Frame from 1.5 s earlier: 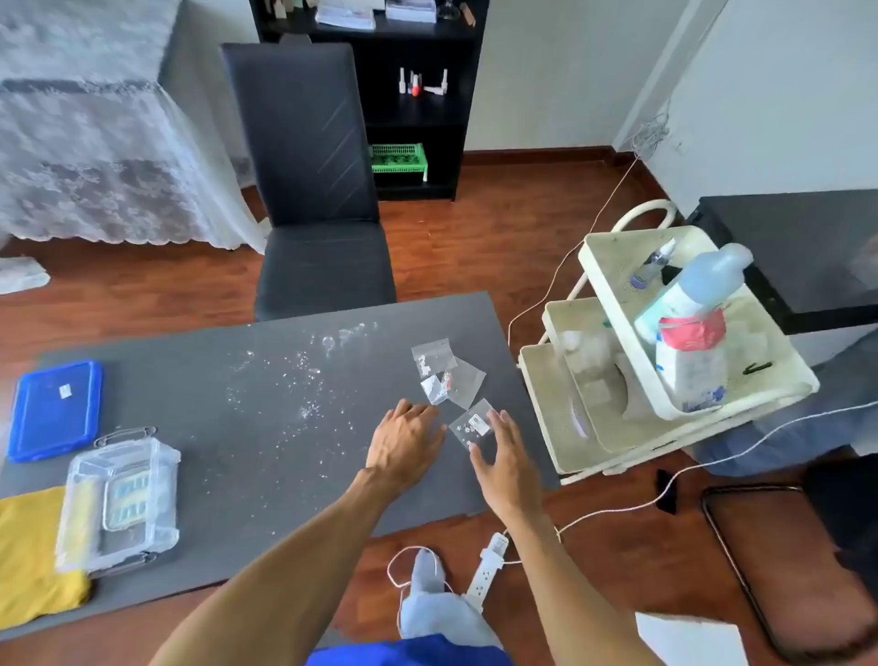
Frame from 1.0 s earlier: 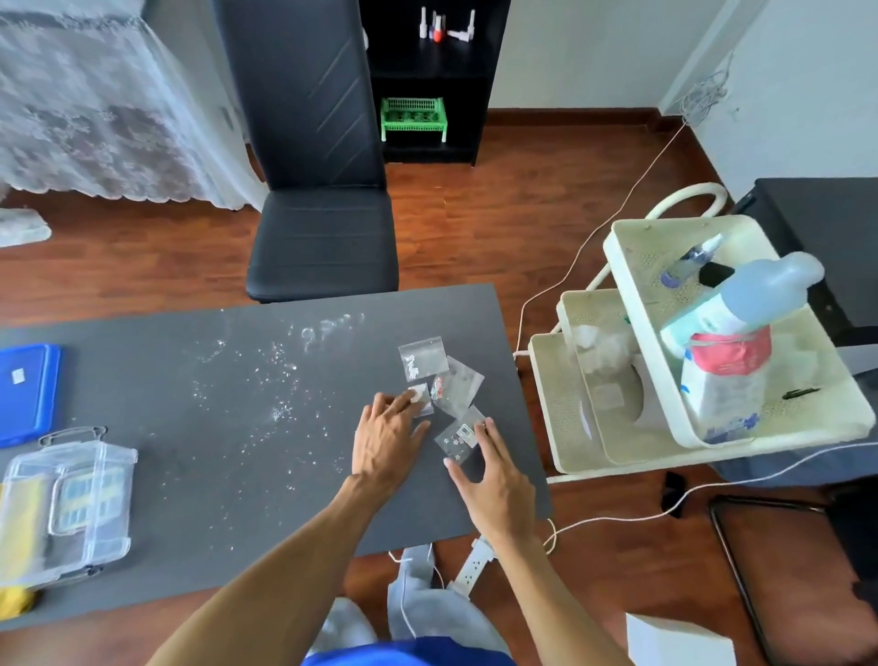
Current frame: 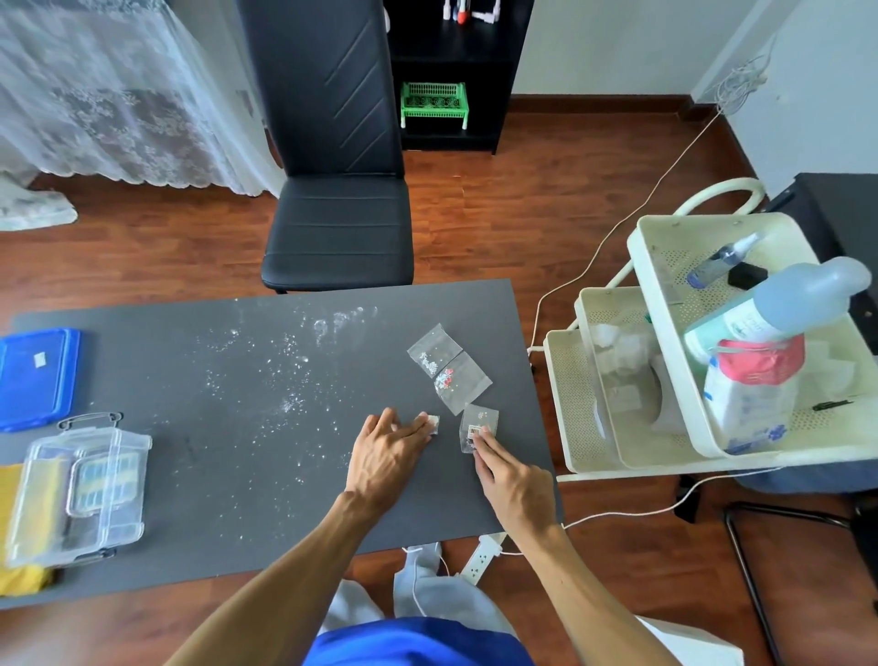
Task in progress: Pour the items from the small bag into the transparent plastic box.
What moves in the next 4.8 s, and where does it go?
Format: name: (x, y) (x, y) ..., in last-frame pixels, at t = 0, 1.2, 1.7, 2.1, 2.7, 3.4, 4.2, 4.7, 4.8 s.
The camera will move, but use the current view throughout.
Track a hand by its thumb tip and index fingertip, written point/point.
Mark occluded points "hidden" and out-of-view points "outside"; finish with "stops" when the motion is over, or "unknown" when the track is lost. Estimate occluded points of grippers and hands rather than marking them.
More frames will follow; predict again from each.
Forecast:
small clear bag with pale pieces: (477, 427) (132, 504) (108, 509) (78, 489) (108, 465) hidden hidden hidden hidden
left hand: (426, 431)/(431, 423) (21, 552)/(30, 521) (89, 503)/(88, 481) (8, 563)/(1, 505) (17, 571)/(8, 505) (81, 505)/(90, 447) (400, 396)/(406, 363) (430, 366)/(425, 348) (430, 365)/(425, 349)
right hand: (475, 461)/(477, 442) (144, 528)/(136, 513) (116, 537)/(98, 522) (91, 506)/(59, 489) (75, 502)/(77, 467) (201, 465)/(201, 442) (449, 412)/(479, 378) (451, 396)/(475, 367) (460, 393)/(474, 371)

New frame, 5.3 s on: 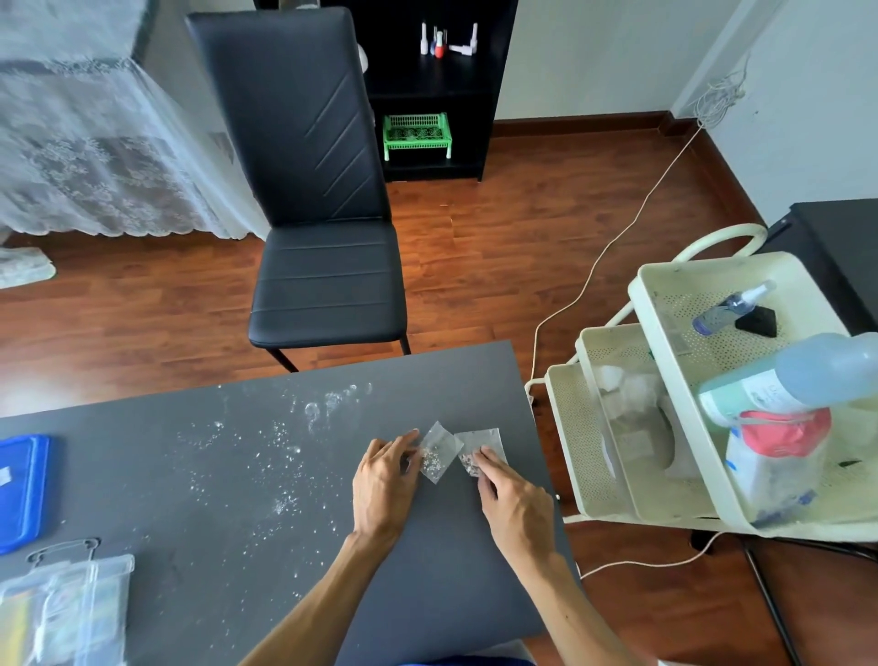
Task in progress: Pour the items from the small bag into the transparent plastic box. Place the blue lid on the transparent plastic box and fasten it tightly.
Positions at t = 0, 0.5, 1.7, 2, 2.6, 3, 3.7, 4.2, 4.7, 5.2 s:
small clear bag with silver pieces: (438, 450) (429, 441) (201, 573) (70, 656) (51, 638) hidden hidden hidden hidden hidden
small clear bag with red pieces: (481, 449) (484, 453) (289, 512) (159, 589) (75, 662) (35, 653) (63, 610) (70, 629) stops
blue plastic lid: (18, 492) (18, 492) (18, 492) (18, 492) (18, 492) (18, 492) (18, 492) (18, 492) (18, 492) outside
left hand: (421, 457)/(418, 438) (438, 481)/(419, 449) (157, 615)/(170, 586) outside outside outside outside outside outside outside
right hand: (480, 482)/(480, 461) (468, 491)/(480, 466) (305, 552)/(287, 534) (173, 643)/(147, 623) outside outside outside/(36, 623) outside outside/(39, 484) outside/(1, 462)

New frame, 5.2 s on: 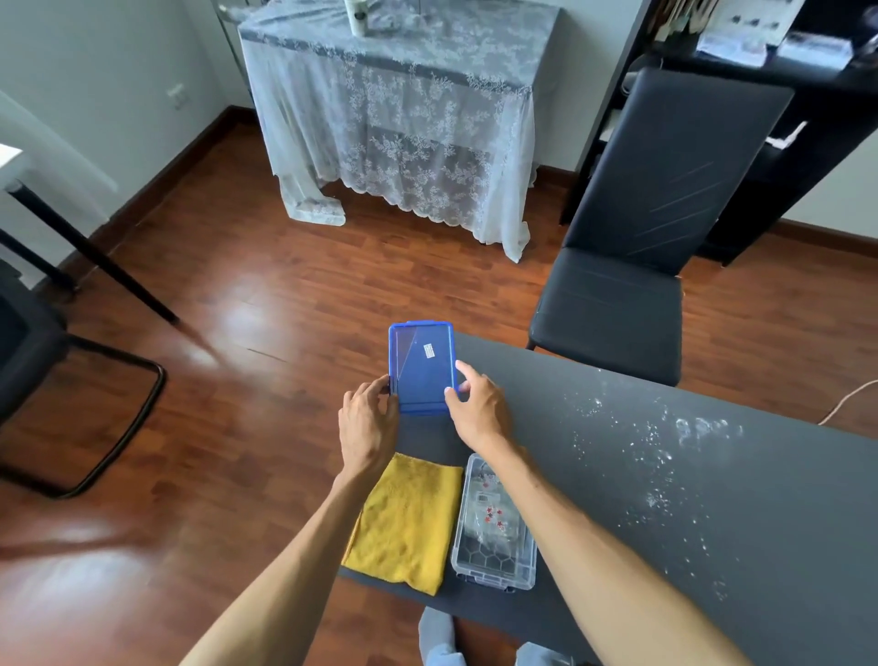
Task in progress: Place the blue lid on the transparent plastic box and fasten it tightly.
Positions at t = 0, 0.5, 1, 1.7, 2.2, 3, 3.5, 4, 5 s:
blue plastic lid: (423, 367) (482, 435) (501, 524) (503, 515) (499, 509) (501, 519) (500, 526) (498, 521) (501, 531)
left hand: (390, 397)/(392, 378) (439, 473)/(441, 444) (457, 551)/(457, 519) (468, 534)/(457, 491) (464, 584)/(472, 534) (458, 581)/(472, 546) (476, 574)/(475, 527) (474, 578)/(475, 537) (471, 543)/(455, 494)
right hand: (451, 386)/(459, 360) (518, 470)/(525, 437) (530, 559)/(538, 526) (530, 543)/(548, 500) (514, 596)/(529, 525) (520, 593)/(522, 548) (543, 485)/(540, 462) (517, 466)/(522, 452) (545, 551)/(573, 508)

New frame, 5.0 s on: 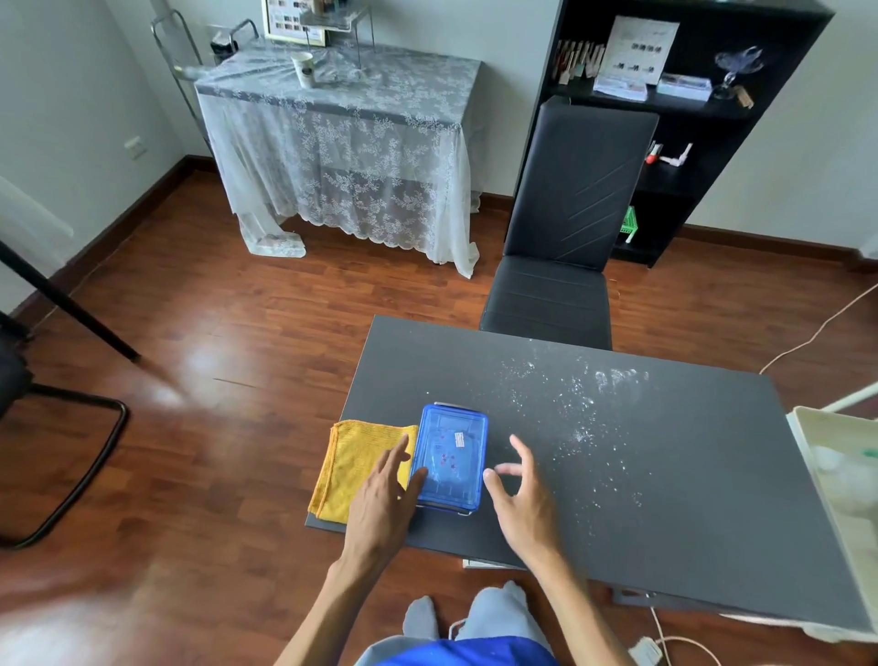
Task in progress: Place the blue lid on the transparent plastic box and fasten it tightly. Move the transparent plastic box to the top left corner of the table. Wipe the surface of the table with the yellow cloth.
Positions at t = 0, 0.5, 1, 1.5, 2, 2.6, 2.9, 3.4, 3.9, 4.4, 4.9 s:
blue plastic lid: (449, 457) (453, 459) (432, 393) (383, 329) stops
transparent plastic box: (449, 464) (455, 466) (432, 398) (383, 335) stops
yellow cloth: (355, 470) (355, 470) (355, 470) (355, 470) (355, 470) (365, 469) (362, 473) (395, 472) (503, 533) (602, 543) (593, 498)
left hand: (424, 468)/(409, 434) (422, 476)/(418, 453) (400, 409)/(398, 390) (352, 342)/(357, 326) (333, 353)/(333, 368) (345, 438)/(345, 432) (341, 437)/(344, 431) (352, 463)/(356, 458) (454, 520)/(458, 517) (556, 522)/(558, 516) (514, 462)/(505, 442)
right hand: (487, 471)/(509, 437) (476, 483)/(488, 449) (457, 412)/(469, 386) (405, 347)/(417, 326) (423, 357)/(429, 362) (408, 437)/(407, 429) (413, 447)/(411, 444) (434, 463)/(428, 453) (560, 535)/(549, 516) (649, 529)/(634, 515) (624, 477)/(628, 444)

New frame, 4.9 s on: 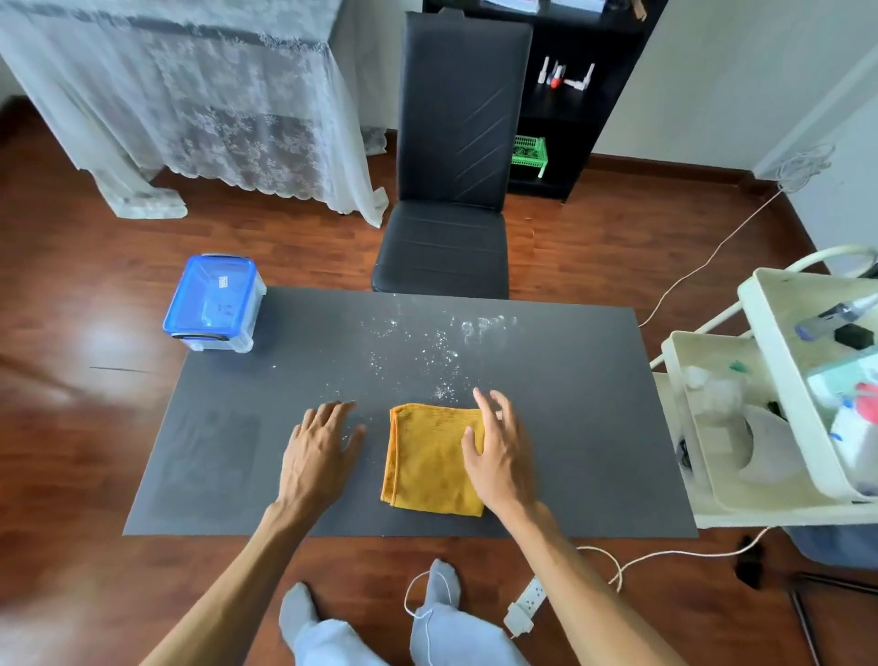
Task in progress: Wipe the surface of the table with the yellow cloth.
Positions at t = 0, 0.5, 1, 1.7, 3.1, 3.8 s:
yellow cloth: (435, 459) (510, 418) (462, 461) (465, 446) (527, 471) (542, 429)
left hand: (359, 431)/(352, 411) (269, 453)/(255, 419) (265, 454)/(255, 419) (263, 456)/(254, 419) (253, 450)/(247, 419) (323, 459)/(303, 424)
right hand: (472, 431)/(478, 397) (472, 421)/(492, 395) (425, 482)/(435, 437) (433, 459)/(441, 424) (495, 476)/(506, 450) (519, 437)/(532, 413)

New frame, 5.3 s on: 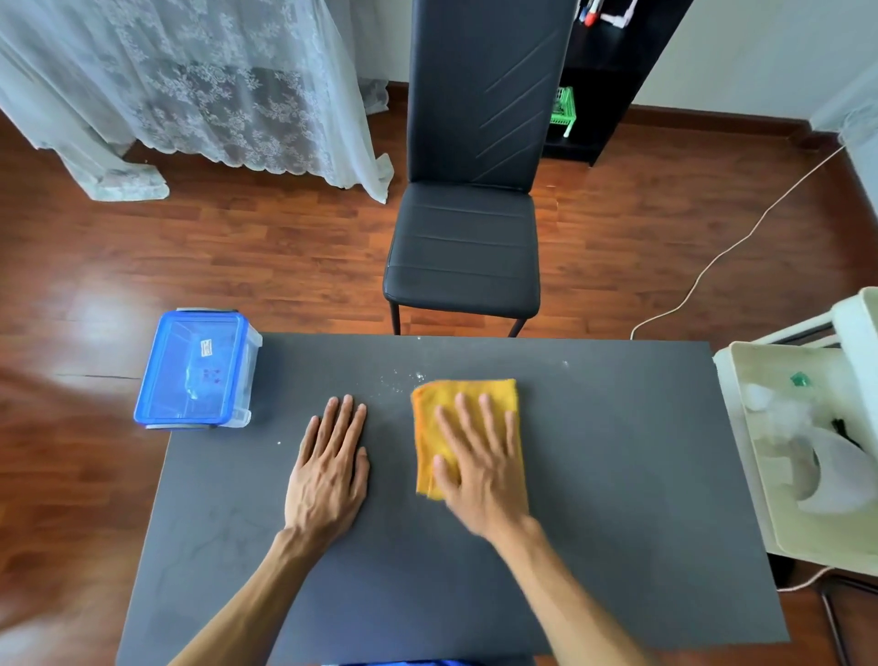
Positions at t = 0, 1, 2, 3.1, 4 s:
yellow cloth: (466, 437) (552, 377) (354, 456) (398, 413) (387, 590)
left hand: (358, 450)/(355, 409) (352, 459)/(356, 408) (260, 509)/(254, 464) (222, 515)/(221, 466) (231, 523)/(223, 476)
right hand: (441, 458)/(445, 409) (540, 401)/(531, 360) (333, 496)/(308, 438) (368, 438)/(383, 383) (387, 624)/(357, 571)

